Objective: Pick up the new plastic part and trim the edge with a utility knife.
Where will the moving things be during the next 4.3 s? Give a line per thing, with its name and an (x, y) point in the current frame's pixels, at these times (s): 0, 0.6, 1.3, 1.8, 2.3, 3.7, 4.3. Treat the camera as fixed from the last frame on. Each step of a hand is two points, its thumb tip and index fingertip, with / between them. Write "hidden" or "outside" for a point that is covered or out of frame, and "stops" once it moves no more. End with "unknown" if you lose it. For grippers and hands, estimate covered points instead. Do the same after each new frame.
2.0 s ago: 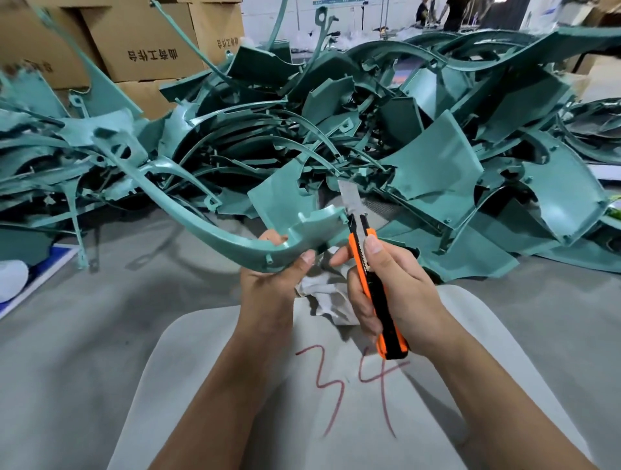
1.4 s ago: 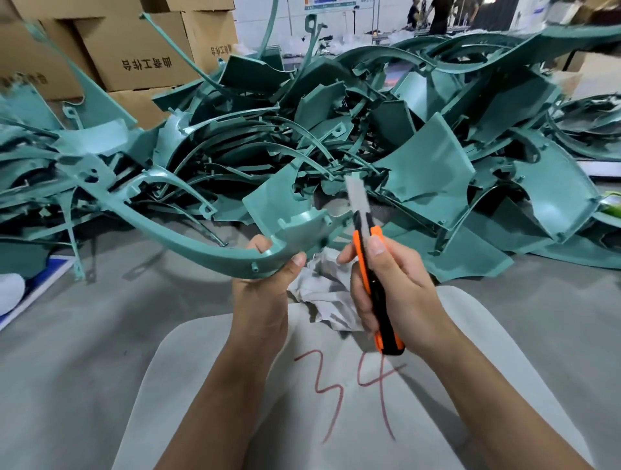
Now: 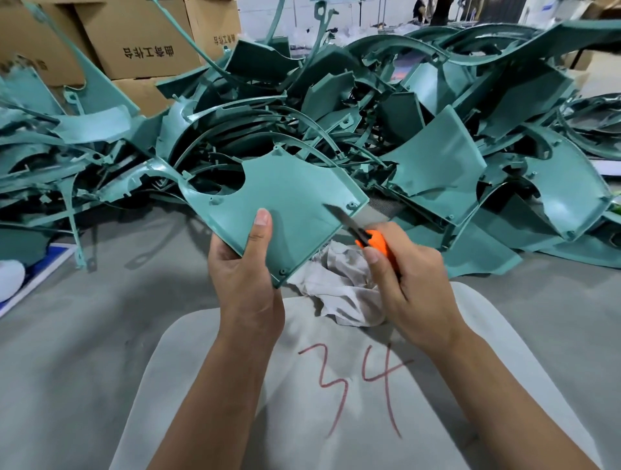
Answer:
curved green plastic part: (274, 207) (274, 209) (284, 219) (285, 223) (285, 225) (277, 220) (271, 213)
orange and black utility knife: (376, 247) (402, 232) (407, 225) (393, 231) (390, 233) (353, 260) (346, 282)
left hand: (266, 216)/(256, 204) (260, 214)/(253, 207) (269, 227)/(262, 225) (275, 230)/(269, 226) (275, 230)/(267, 228) (275, 221)/(267, 216) (267, 219)/(263, 212)
right hand: (370, 243)/(369, 250) (393, 229)/(387, 238) (403, 223)/(398, 236) (390, 229)/(393, 243) (385, 231)/(384, 245) (344, 260)/(349, 266) (333, 274)/(350, 292)

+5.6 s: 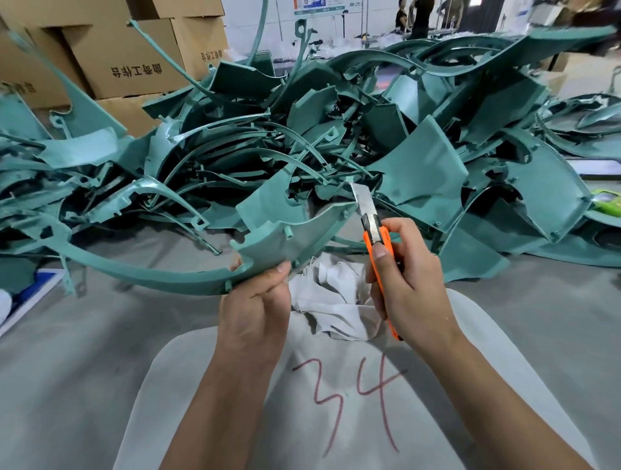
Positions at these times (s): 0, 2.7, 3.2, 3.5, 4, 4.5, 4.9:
curved green plastic part: (272, 249) hidden hidden hidden (311, 286) (297, 278) (332, 283)
orange and black utility knife: (379, 257) (407, 236) (447, 221) (444, 224) (345, 270) (360, 254) (400, 265)
right hand: (379, 242)/(373, 238) (399, 230)/(400, 226) (445, 215)/(445, 212) (436, 218)/(431, 220) (338, 270)/(334, 279) (358, 251)/(360, 262) (378, 247)/(364, 237)

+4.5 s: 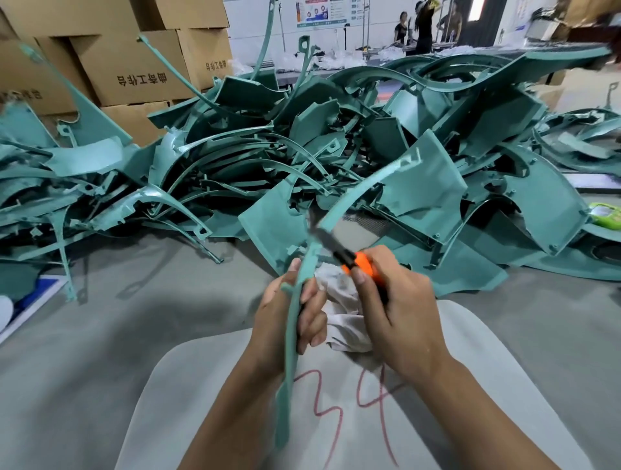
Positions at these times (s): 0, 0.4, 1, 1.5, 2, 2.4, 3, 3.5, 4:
curved green plastic part: (298, 289) (333, 294) (315, 248) (318, 234) (354, 243) (348, 232) (313, 276) (268, 278) (241, 256)
orange and black utility knife: (361, 266) (400, 277) (418, 246) (340, 299) (455, 233) (379, 265) (440, 234) (458, 235) (412, 243)
left hand: (299, 267)/(300, 296) (293, 260)/(290, 290) (316, 262)/(316, 243) (297, 267)/(305, 230) (311, 274)/(329, 248) (310, 268)/(318, 256) (269, 295)/(292, 288) (232, 301)/(234, 285) (239, 294)/(251, 284)
right hand: (359, 263)/(361, 274) (379, 260)/(365, 249) (381, 244)/(396, 254) (328, 295)/(337, 297) (446, 223)/(447, 256) (370, 260)/(380, 274) (432, 226)/(445, 257) (451, 225)/(451, 260) (404, 240)/(403, 258)

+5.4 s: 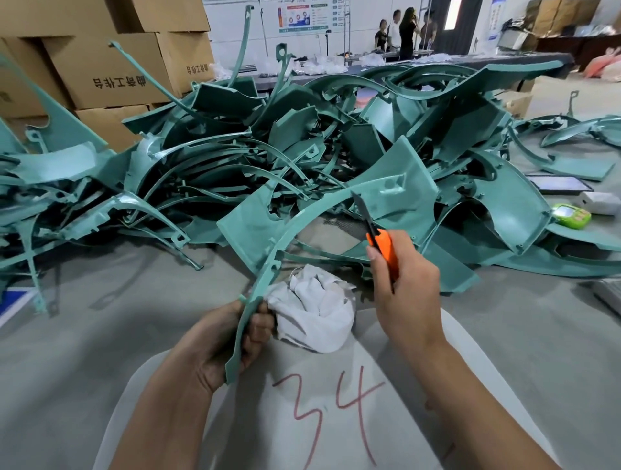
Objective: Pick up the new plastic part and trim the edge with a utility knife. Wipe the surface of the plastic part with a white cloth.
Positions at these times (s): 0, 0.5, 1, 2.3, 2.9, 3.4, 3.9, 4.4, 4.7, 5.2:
curved green plastic part: (264, 278) (268, 260) (254, 254) (281, 258) (274, 247) (267, 245) (253, 254) (263, 247) (263, 250) (255, 246)
orange and black utility knife: (383, 247) (338, 273) (310, 310) (416, 326) stops
white cloth: (312, 308) (312, 308) (312, 308) (341, 280) (311, 311) (325, 324) (310, 264) (345, 260) (335, 266) (321, 272)
left hand: (262, 304)/(266, 308) (254, 281)/(273, 279) (243, 277)/(263, 276) (271, 266)/(255, 252) (266, 263)/(250, 251) (249, 255)/(238, 241) (251, 267)/(233, 262) (257, 261)/(236, 250) stops
right hand: (373, 246)/(375, 253) (328, 273)/(330, 283) (303, 309)/(312, 316) (336, 291)/(330, 258) (301, 290)/(313, 326) (331, 311)/(324, 317) (308, 290)/(308, 273) (369, 251)/(309, 258) (327, 278)/(322, 262) (343, 254)/(292, 260)

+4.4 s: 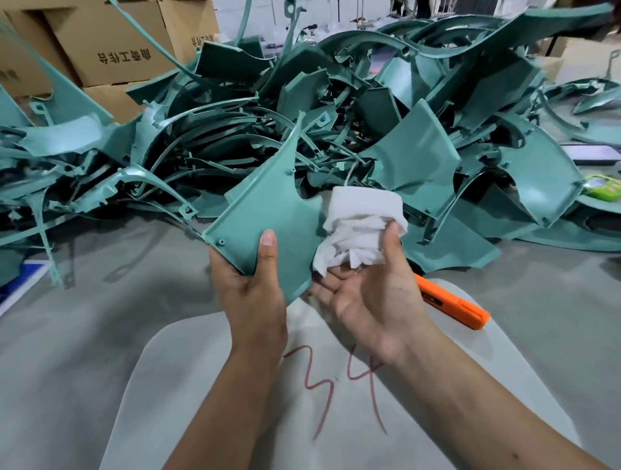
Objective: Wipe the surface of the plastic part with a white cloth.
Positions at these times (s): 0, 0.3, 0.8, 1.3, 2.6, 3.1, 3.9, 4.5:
curved green plastic part: (272, 218) (272, 221) (263, 217) (282, 221) (290, 252) (318, 262) (323, 260) (304, 265)
white cloth: (359, 228) (346, 233) (334, 236) (326, 267) (398, 225) (372, 250) (389, 226) (432, 222)
left hand: (266, 232)/(243, 221) (267, 235)/(242, 224) (267, 233)/(244, 223) (275, 239)/(257, 227) (264, 243)/(273, 227) (293, 250)/(303, 238) (301, 254)/(306, 243) (284, 260)/(294, 253)
right hand: (383, 222)/(319, 230) (338, 250)/(332, 234) (355, 224)/(301, 232) (308, 274)/(304, 263) (374, 220)/(363, 213) (341, 250)/(345, 248) (347, 236)/(340, 223) (407, 208)/(413, 211)

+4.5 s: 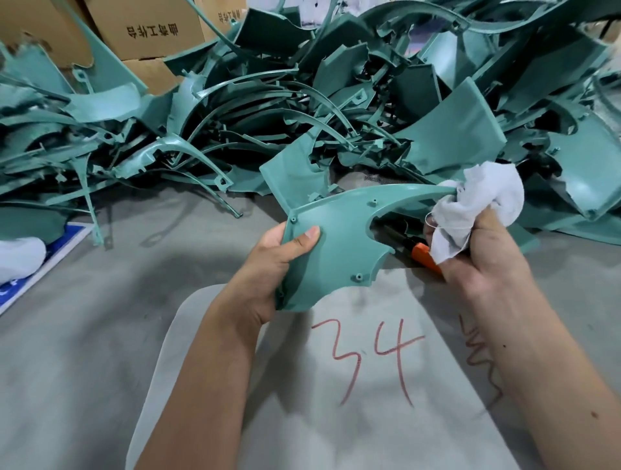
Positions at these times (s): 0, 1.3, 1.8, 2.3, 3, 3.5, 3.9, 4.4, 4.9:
curved green plastic part: (338, 240) (370, 263) (336, 239) (246, 214) (254, 193) (293, 249) (339, 274) (374, 210) (340, 195)
white cloth: (475, 204) (409, 221) (396, 221) (377, 244) (413, 249) (423, 211) (424, 227) (455, 219) (385, 233)
left hand: (318, 234)/(327, 229) (336, 240)/(348, 245) (314, 231)/(308, 222) (229, 226)/(225, 220) (234, 199)/(247, 199) (306, 225)/(312, 228) (339, 236)/(337, 249) (249, 190)/(316, 209) (349, 228)/(347, 211)
right hand: (448, 189)/(454, 192) (393, 224)/(392, 242) (376, 226)/(370, 234) (363, 254)/(365, 255) (419, 276)/(376, 268) (408, 195)/(379, 204) (393, 234)/(386, 257) (426, 217)/(442, 217) (375, 225)/(370, 237)

